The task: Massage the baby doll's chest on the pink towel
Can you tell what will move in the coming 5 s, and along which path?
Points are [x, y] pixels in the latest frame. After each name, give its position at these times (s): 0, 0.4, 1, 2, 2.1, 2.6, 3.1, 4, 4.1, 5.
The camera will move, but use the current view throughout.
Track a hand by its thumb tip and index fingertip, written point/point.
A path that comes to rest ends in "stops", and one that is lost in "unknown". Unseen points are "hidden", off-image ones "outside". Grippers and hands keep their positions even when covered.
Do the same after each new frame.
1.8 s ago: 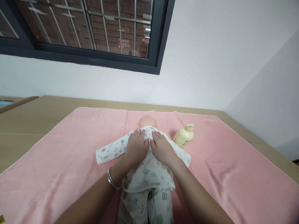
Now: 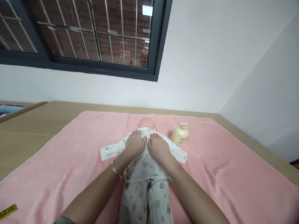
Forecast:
right hand: [150, 139]/[150, 134] [151, 136]/[151, 130] [151, 138]/[148, 136] [149, 137]/[150, 131] [150, 137]/[150, 131] [152, 137]/[150, 133] [143, 141]/[142, 133] [182, 122]/[177, 114] [190, 124]/[184, 116] [164, 130]/[159, 121]

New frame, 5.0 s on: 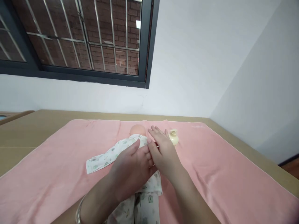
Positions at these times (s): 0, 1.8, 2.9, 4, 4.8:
left hand: [143, 139]/[163, 142] [144, 159]/[142, 140] [128, 138]/[132, 137] [136, 147]/[135, 142] [135, 146]/[134, 140]
right hand: [149, 138]/[145, 129] [129, 174]/[137, 142] [137, 143]/[141, 136] [142, 144]/[143, 139] [142, 143]/[144, 137]

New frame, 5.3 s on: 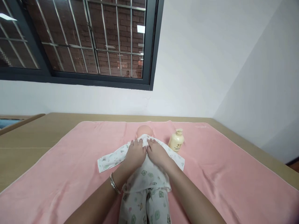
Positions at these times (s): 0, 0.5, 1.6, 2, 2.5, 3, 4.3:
left hand: [145, 147]/[145, 142] [142, 143]/[141, 138] [143, 144]/[141, 138] [144, 148]/[141, 141] [143, 146]/[140, 140] [141, 142]/[140, 138] [137, 135]/[139, 134]
right hand: [148, 146]/[147, 140] [148, 147]/[144, 144] [147, 146]/[148, 138] [147, 144]/[146, 139] [147, 145]/[145, 140] [146, 148]/[145, 141] [140, 148]/[142, 138]

